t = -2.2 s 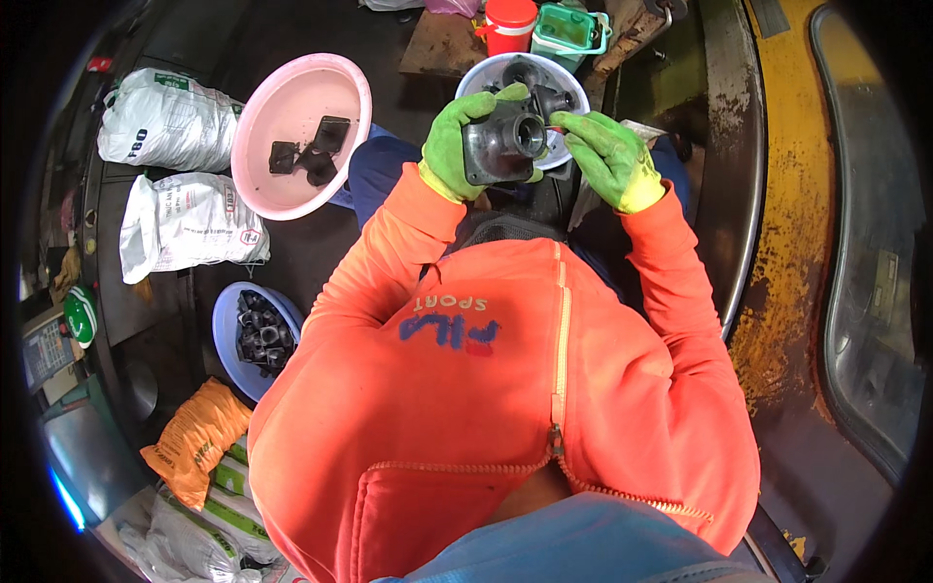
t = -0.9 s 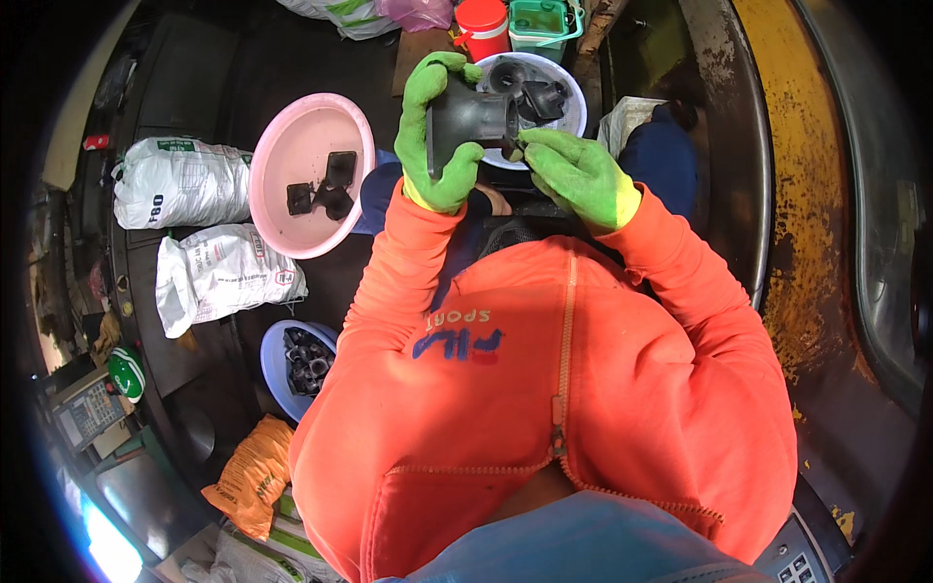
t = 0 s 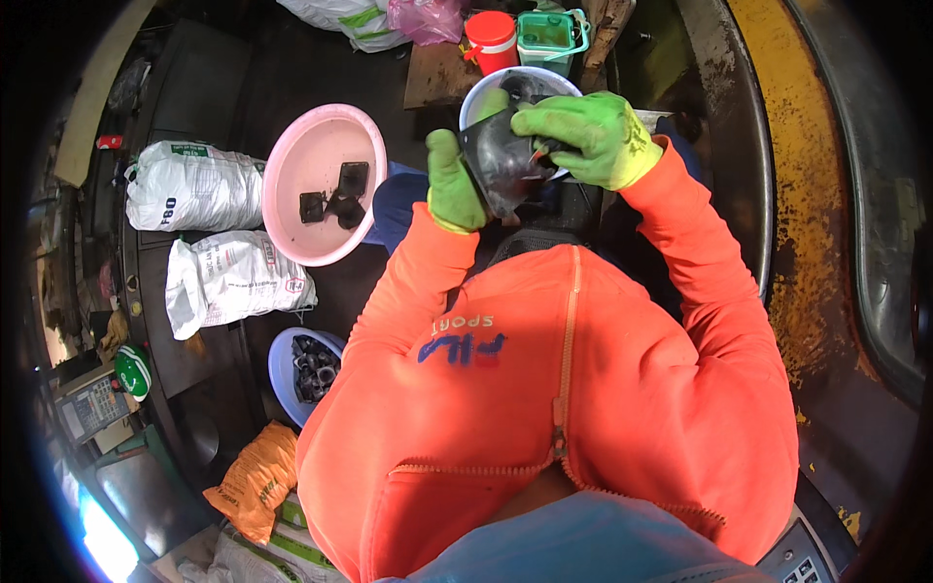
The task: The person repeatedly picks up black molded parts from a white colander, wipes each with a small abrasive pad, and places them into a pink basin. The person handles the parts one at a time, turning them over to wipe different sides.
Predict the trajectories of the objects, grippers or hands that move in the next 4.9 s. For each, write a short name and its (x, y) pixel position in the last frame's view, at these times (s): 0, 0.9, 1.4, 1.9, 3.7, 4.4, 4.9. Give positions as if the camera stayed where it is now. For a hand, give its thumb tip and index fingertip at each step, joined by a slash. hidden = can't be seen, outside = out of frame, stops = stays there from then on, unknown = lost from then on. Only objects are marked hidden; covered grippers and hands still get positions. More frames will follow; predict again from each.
black molded flanged part: (503, 160) (476, 135) (465, 123) (382, 151) hidden hidden hidden
black molded flanged part: (515, 91) (515, 91) (515, 91) (515, 91) (529, 131) (571, 164) (560, 169)
black-handled trimming knife: (545, 150) (535, 144) (521, 156) (622, 129) hidden hidden hidden
left hand: (439, 139)/(502, 100) (459, 147)/(480, 73) (471, 158)/(433, 49) (363, 168)/(348, 124) (537, 146)/(508, 106) (591, 179)/(576, 131) (552, 198)/(584, 136)
right hand: (548, 144)/(515, 122) (542, 160)/(533, 138) (530, 165)/(508, 166) (622, 77)/(604, 82) (569, 159)/(561, 137) (545, 193)/(538, 139) (523, 203)/(523, 135)

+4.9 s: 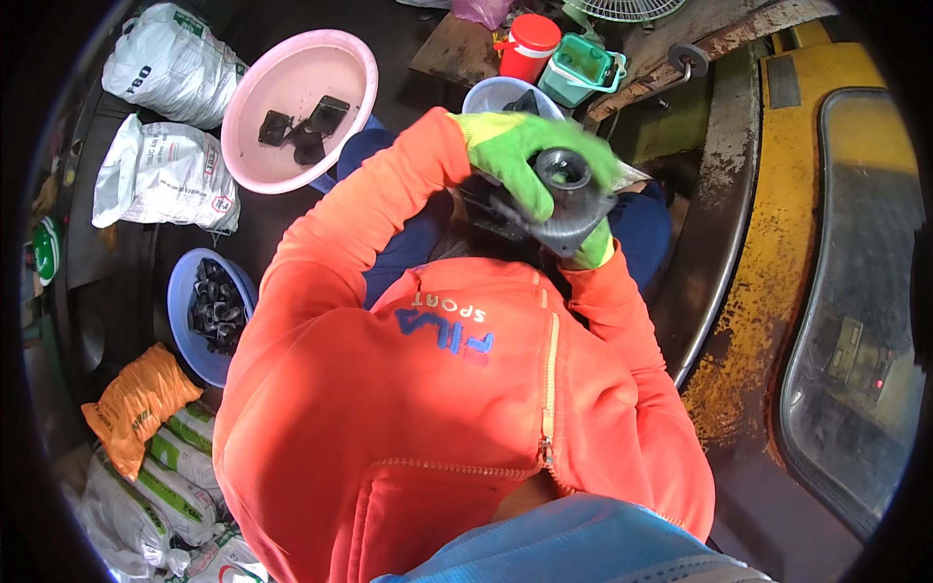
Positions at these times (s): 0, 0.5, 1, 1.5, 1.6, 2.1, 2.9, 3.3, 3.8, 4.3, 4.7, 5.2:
black molded flanged part: (566, 192) (578, 188) (560, 231) (584, 173) (581, 183) (564, 230) (538, 155) (514, 160) (509, 171) (525, 145) (546, 139) (567, 155)
black-handled trimming knife: hidden hidden hidden hidden hidden hidden hidden (568, 155) (551, 169) (542, 162) (535, 166) (559, 225)
left hand: (546, 215)/(600, 173) (591, 214)/(598, 167) (549, 268)/(588, 237) (592, 209)/(608, 145) (595, 213)/(602, 162) (557, 263)/(592, 230) (486, 99)/(532, 94) (481, 104)/(528, 118) (493, 118)/(531, 117) (492, 131)/(526, 78) (508, 152)/(517, 63) (520, 192)/(539, 145)
right hand: (508, 207)/(541, 145) (548, 181)/(551, 142) (522, 263)/(526, 194) (552, 175)/(570, 125) (544, 182)/(561, 134) (535, 258)/(528, 200) (566, 160)/(547, 149) (576, 171)/(569, 149) (560, 180)/(550, 155) (548, 180)/(544, 157) (541, 179)/(526, 164) (555, 189)/(524, 199)

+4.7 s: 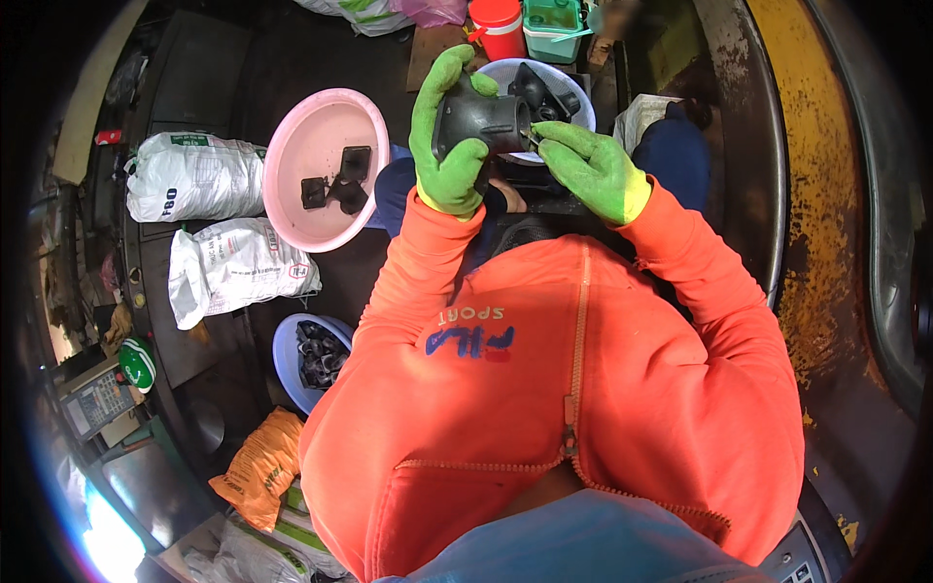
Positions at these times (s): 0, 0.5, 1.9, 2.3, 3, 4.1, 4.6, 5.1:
black molded flanged part: (554, 111) (554, 111) (554, 111) (550, 118) (582, 121) (604, 128) (594, 151) (587, 203)
black-handled trimming knife: (534, 140) (572, 189) (629, 113) (621, 137) hidden (586, 199) hidden hidden
left hand: (483, 144)/(455, 59) (518, 173)/(499, 126) (387, 148)/(387, 132) (560, 135)/(550, 115) (592, 148)/(566, 91) (590, 169)/(584, 75) (610, 178)/(601, 122) (573, 247)/(612, 201)
right hand: (542, 150)/(526, 141) (551, 156)/(529, 177) (629, 95)/(609, 88) (624, 107)/(609, 107) (566, 116)/(559, 87) (560, 147)/(556, 88) (555, 196)/(542, 128) (579, 238)/(547, 180)

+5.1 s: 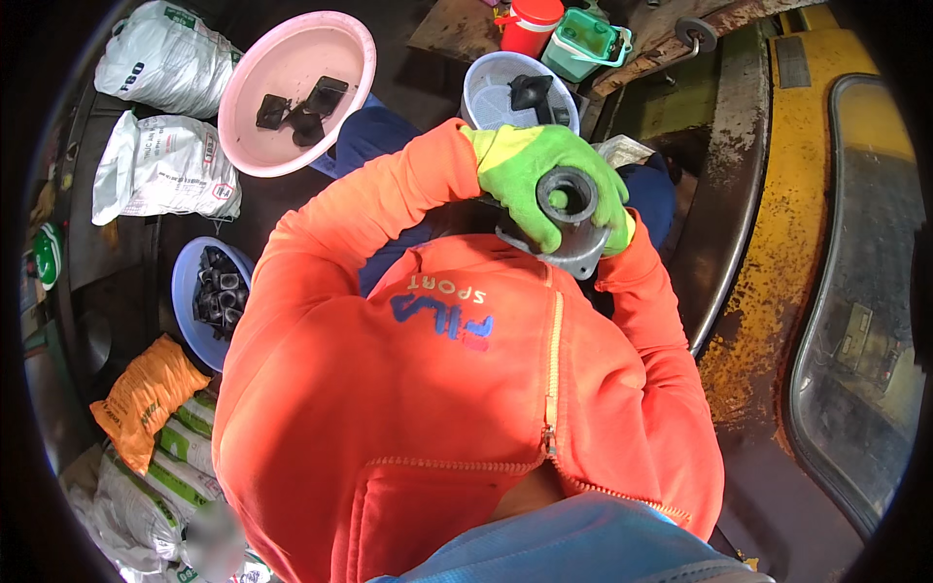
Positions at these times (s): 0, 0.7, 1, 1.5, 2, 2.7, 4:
black molded flanged part: (566, 216) (594, 173) (585, 201) (563, 170) (535, 132) (510, 146) (537, 120)
black-handled trimming knife: hidden hidden hidden hidden (555, 213) (564, 140) (564, 207)
left hand: (545, 252)/(596, 223) (602, 206)/(618, 157) (580, 238)/(618, 199) (556, 201)/(595, 162) (500, 75)/(549, 85) (503, 89)/(547, 105) (519, 156)/(535, 112)
right hand: (542, 245)/(532, 179) (601, 170)/(577, 124) (545, 227)/(541, 165) (604, 150)/(563, 140) (575, 135)/(558, 125) (575, 152)/(561, 126) (559, 159)/(524, 171)

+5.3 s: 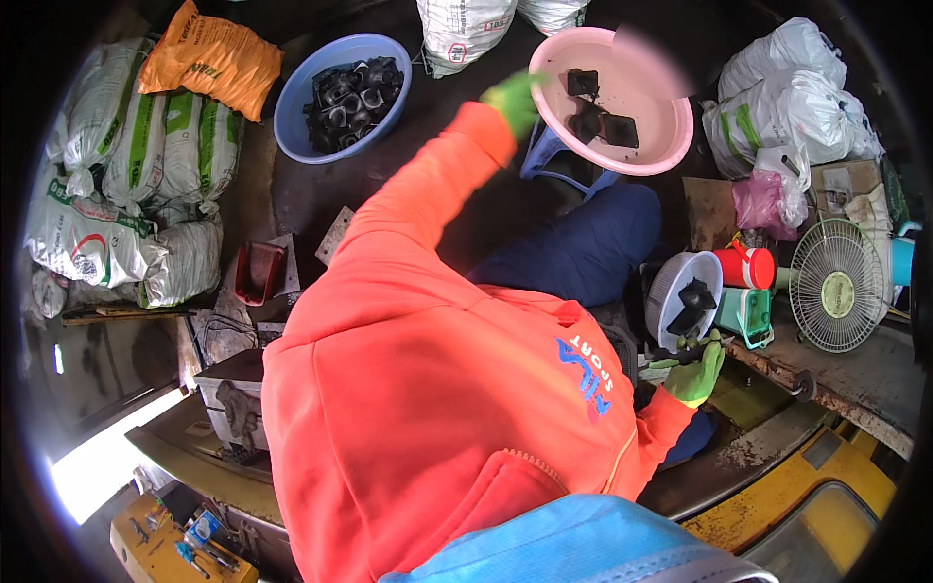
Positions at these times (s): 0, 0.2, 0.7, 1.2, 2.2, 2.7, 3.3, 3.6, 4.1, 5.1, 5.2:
black molded flanged part: hidden hidden hidden hidden hidden hidden hidden hidden (829, 305) (569, 96) (569, 96)
black-handled trimming knife: (685, 354) (681, 339) (670, 304) hidden hidden hidden (741, 369) (796, 470) (786, 245) hidden hidden
yellow sliding machine door with window: (809, 539) (809, 539) (809, 539) (772, 567) (858, 504) (858, 504) (858, 504) (858, 504) hidden (848, 522) (847, 526)
left hand: (545, 99)/(547, 83) (686, 315)/(717, 298) (663, 320)/(653, 321) (656, 272)/(648, 278) (668, 232)/(657, 230) (721, 281)/(709, 281) (762, 373)/(753, 373) (789, 489)/(774, 491) (785, 276)/(783, 275) (706, 328)/(685, 336) (692, 332)/(672, 335)
right hand: (715, 347)/(712, 331) (716, 360)/(728, 348) outside outside unknown

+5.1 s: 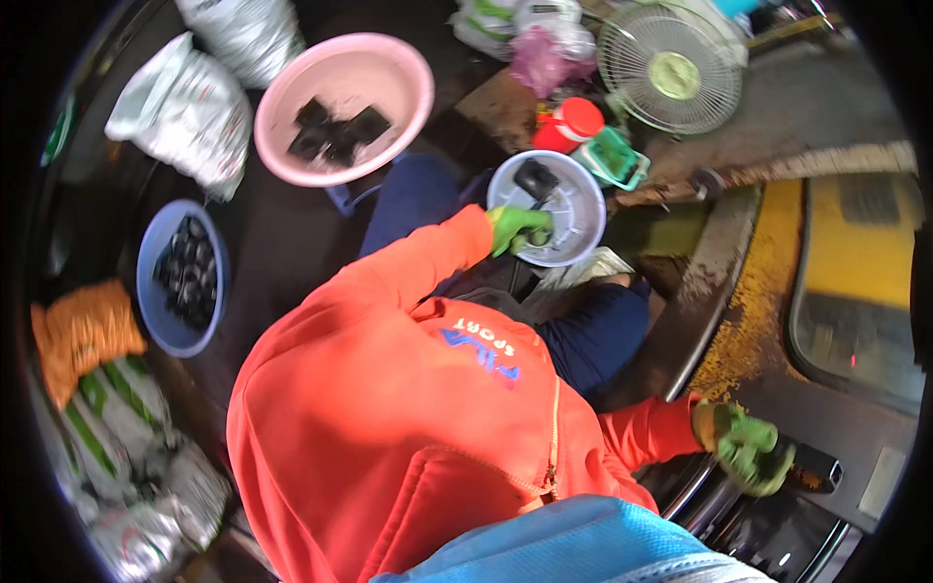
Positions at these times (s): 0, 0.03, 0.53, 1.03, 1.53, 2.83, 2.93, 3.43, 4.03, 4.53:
black-handled trimming knife: hidden hidden hidden hidden hidden hidden hidden hidden (576, 239) (589, 286)
yellow sliding machine door with window: (857, 284) (859, 290) (875, 371) (868, 422) stops
left hand: (552, 220)/(543, 240) (546, 231)/(533, 247) (493, 273)/(488, 257) (488, 267)/(478, 261) (482, 260)/(470, 262) (482, 257)/(469, 263) (482, 257)/(469, 263) (482, 254)/(468, 260) (571, 262)/(582, 265) (526, 230)/(533, 204)
right hand: (783, 419)/(793, 437) (787, 412)/(800, 428) (797, 458)/(809, 460) (754, 519)/(771, 513) (751, 535)/(764, 566) (745, 553)/outside (746, 552)/(749, 582) (742, 554)/outside (641, 301)/(658, 279) (608, 275)/(598, 260)

